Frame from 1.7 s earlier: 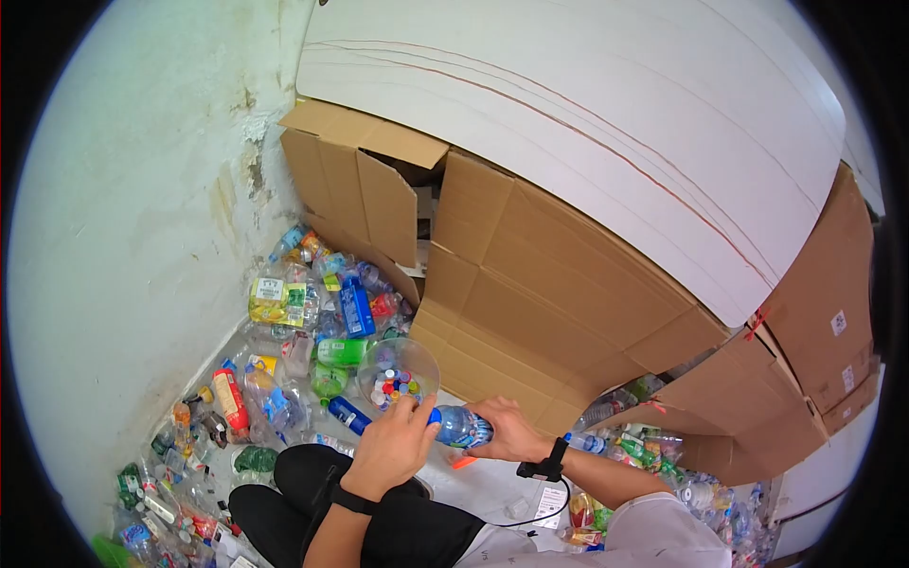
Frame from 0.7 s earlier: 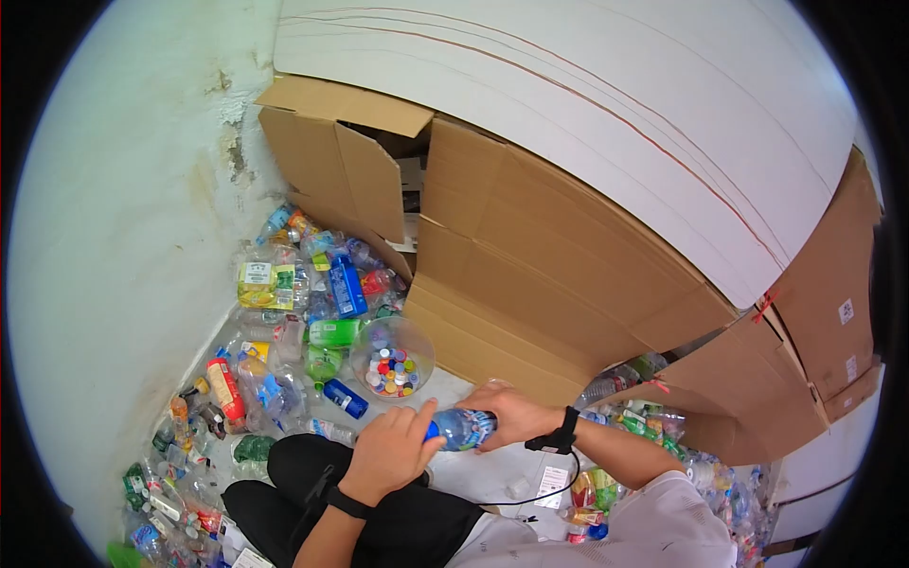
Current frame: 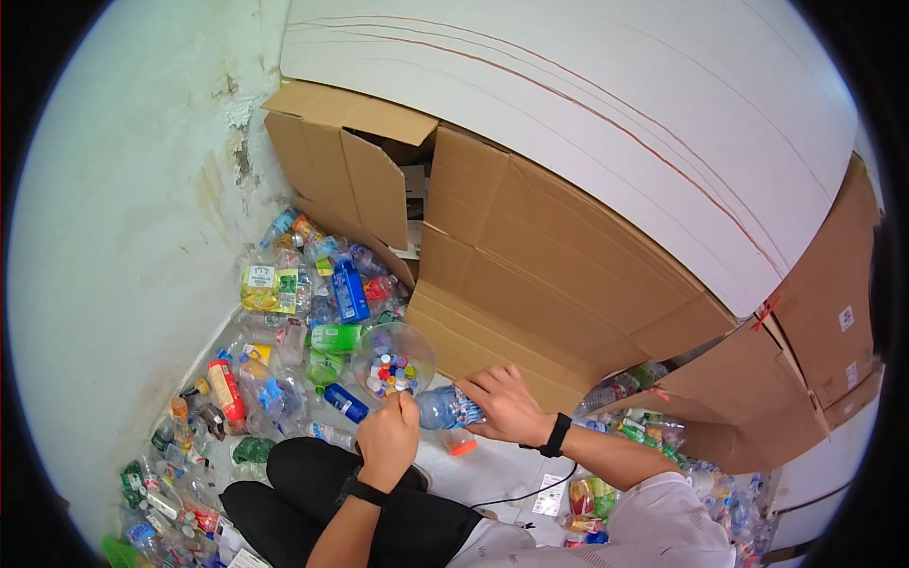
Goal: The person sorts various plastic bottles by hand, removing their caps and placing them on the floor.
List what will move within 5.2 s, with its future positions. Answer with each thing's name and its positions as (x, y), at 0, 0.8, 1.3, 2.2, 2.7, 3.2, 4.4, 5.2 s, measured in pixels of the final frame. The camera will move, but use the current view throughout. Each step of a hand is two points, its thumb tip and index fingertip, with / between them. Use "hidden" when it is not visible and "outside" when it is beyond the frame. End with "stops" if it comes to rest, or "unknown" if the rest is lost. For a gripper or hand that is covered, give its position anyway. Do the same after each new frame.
clear bottle with blue label: (450, 408) (443, 412) (454, 419) (523, 413) (544, 403) (544, 397) (398, 297) (287, 231)
left hand: (409, 399)/(404, 405) (397, 392)/(404, 401) (415, 405)/(413, 399) (385, 372)/(374, 358) (371, 396)/(378, 382) (368, 399)/(377, 385) (274, 460)/(292, 425) outside
right hand: (471, 424)/(460, 387) (467, 425)/(456, 389) (474, 440)/(464, 398) (531, 432)/(534, 401) (544, 406)/(543, 397) (542, 402)/(540, 392) (391, 332)/(403, 269) (511, 451)/(515, 430)

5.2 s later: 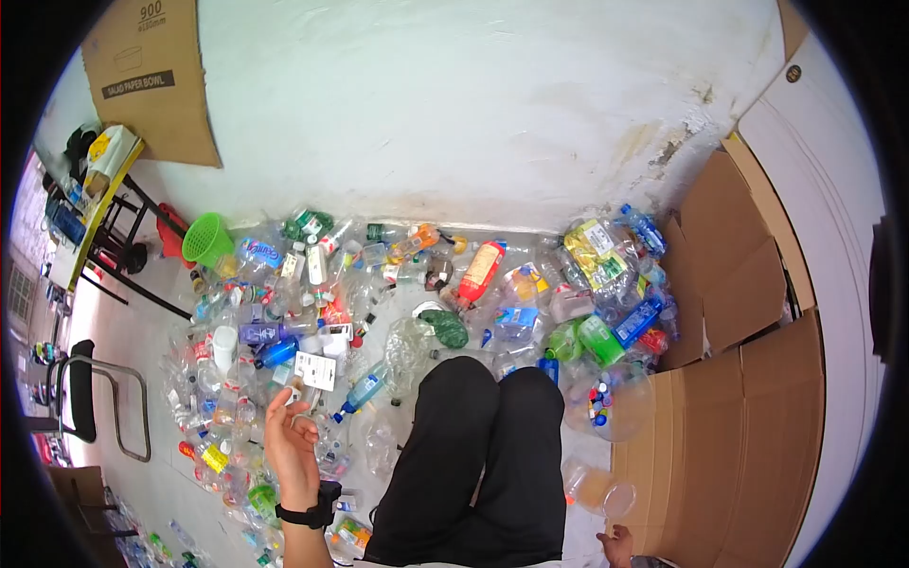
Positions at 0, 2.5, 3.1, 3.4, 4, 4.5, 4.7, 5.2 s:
clear bottle with green label and white cap: hidden hidden (590, 261) (709, 376) (689, 458) (654, 496) (649, 510) (647, 500)

